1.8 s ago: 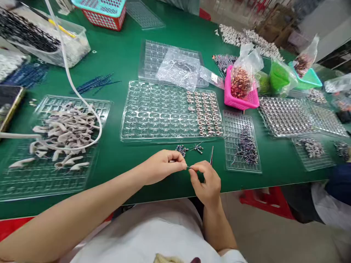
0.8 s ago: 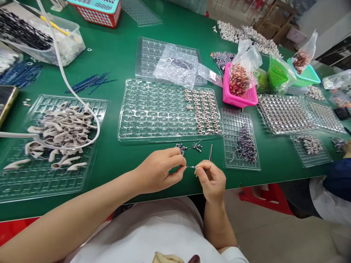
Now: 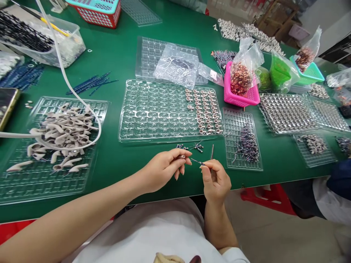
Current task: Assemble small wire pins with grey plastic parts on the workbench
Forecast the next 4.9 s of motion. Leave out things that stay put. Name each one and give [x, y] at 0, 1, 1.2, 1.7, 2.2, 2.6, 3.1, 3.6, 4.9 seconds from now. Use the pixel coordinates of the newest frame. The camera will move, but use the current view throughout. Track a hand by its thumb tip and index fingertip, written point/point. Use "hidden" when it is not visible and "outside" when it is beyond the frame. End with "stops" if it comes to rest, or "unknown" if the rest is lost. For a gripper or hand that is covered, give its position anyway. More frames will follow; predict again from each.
grey plastic earbud shell: [183, 157] [184, 159] [183, 159] [187, 161] [188, 163] [188, 163] [190, 165] [191, 168] [171, 155]
left hand: [185, 160]/[192, 158] [186, 161]/[189, 158] [184, 162]/[188, 163] [187, 163]/[190, 158] [188, 165]/[189, 162] [188, 166]/[189, 162] [189, 168]/[191, 165] [191, 172]/[192, 167] [161, 154]/[165, 156]
right hand: [204, 167]/[203, 167] [197, 169]/[197, 168] [197, 169]/[197, 168] [197, 168]/[196, 168] [197, 167]/[195, 169] [195, 169]/[194, 168] [194, 171]/[193, 165] [194, 171]/[194, 168] [196, 171]/[195, 169]

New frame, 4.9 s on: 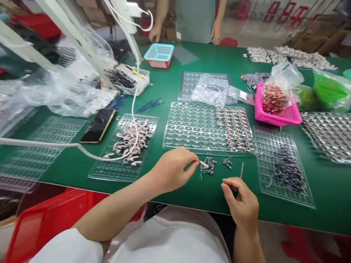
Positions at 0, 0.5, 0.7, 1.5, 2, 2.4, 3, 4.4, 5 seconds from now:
grey plastic earbud shell: [203, 164] [130, 122] hidden hidden hidden hidden hidden hidden hidden
grey plastic earbud shell: [220, 123] [220, 123] [220, 123] [217, 145] [215, 166] hidden hidden hidden hidden
thin blue wire pin: hidden hidden hidden hidden [227, 164] [223, 173] [218, 176] stops
left hand: [195, 162]/[197, 164] [138, 123]/[136, 120] [194, 117]/[194, 116] [225, 124]/[223, 126] [217, 170]/[219, 164] [209, 166]/[213, 166] [215, 171]/[215, 169] [217, 177]/[215, 182] [213, 175]/[213, 179]
right hand: [224, 185]/[223, 183] [222, 185]/[220, 184] [222, 186]/[220, 185] [226, 187]/[224, 187] [231, 170]/[230, 169] [228, 178]/[225, 180] [223, 180]/[220, 182] [221, 183]/[220, 180] [226, 181]/[224, 186]

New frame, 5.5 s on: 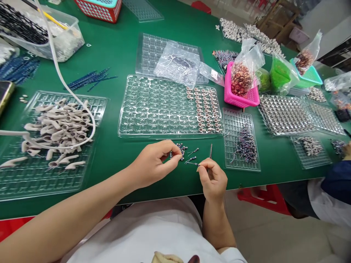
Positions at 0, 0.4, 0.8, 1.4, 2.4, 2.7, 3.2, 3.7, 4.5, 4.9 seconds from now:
grey plastic earbud shell: hidden hidden hidden [177, 155] [186, 159] [185, 159] [185, 158] [186, 158] [189, 162] [190, 164]
left hand: [180, 156]/[180, 161] [188, 167]/[183, 173] [188, 166]/[181, 170] [181, 161]/[188, 152] [189, 157]/[190, 157] [190, 158]/[187, 159] [190, 157]/[186, 160] [190, 158]/[188, 158] [188, 162]/[189, 162] [188, 164]/[190, 163]

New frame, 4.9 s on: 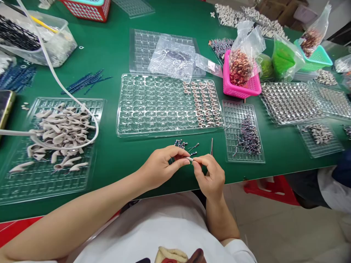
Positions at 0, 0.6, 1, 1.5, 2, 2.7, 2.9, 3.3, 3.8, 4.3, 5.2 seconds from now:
grey plastic earbud shell: [189, 159] [191, 162] [191, 162] [191, 163] [191, 163] [193, 158] [193, 160] [156, 149] [44, 110] hidden hidden
left hand: [187, 160]/[189, 159] [188, 162]/[192, 160] [189, 163]/[192, 161] [189, 163]/[192, 162] [189, 164]/[191, 162] [187, 161]/[190, 159] [185, 161]/[189, 161] [144, 149]/[150, 151] [52, 110]/[53, 107] [187, 90]/[185, 85] [181, 147]/[184, 143]
right hand: [195, 163]/[193, 163] [195, 166]/[195, 163] [195, 166]/[194, 164] [194, 167]/[194, 164] [194, 167]/[193, 165] [198, 162]/[198, 166] [199, 162]/[199, 167] [195, 167]/[195, 162] [195, 168]/[193, 166] [195, 168]/[193, 167] [199, 154]/[195, 154]

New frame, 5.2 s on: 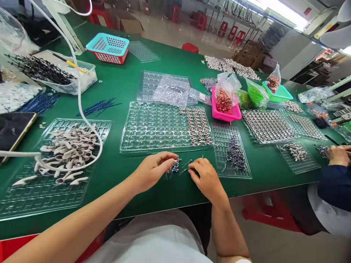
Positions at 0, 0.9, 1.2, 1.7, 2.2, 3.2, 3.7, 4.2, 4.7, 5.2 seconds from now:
left hand: [176, 161]/[178, 159] [179, 175]/[174, 181] [179, 173]/[174, 180] [179, 173]/[175, 180] [175, 174]/[175, 178] [171, 174]/[172, 179] [173, 166]/[181, 169] [178, 175]/[183, 169] [178, 174]/[182, 167] [175, 170]/[182, 166]
right hand: [192, 169]/[188, 169] [184, 179]/[181, 175] [183, 178]/[182, 175] [186, 177]/[184, 178] [187, 176]/[185, 179] [193, 173]/[191, 177] [195, 174]/[194, 174] [192, 177]/[191, 175] [188, 178]/[188, 176] [189, 177]/[188, 177]

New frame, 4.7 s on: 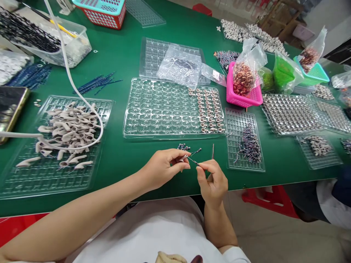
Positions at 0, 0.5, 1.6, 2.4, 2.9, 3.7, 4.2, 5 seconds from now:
grey plastic earbud shell: [184, 158] [184, 158] hidden [188, 166] [191, 163] [192, 165] [194, 162] [190, 165]
right hand: [199, 169]/[199, 168] [199, 168]/[199, 168] [195, 166]/[194, 169] [192, 167]/[191, 168] [197, 167]/[196, 165] [195, 168]/[194, 168] [200, 166]/[199, 170] [201, 166]/[203, 164]

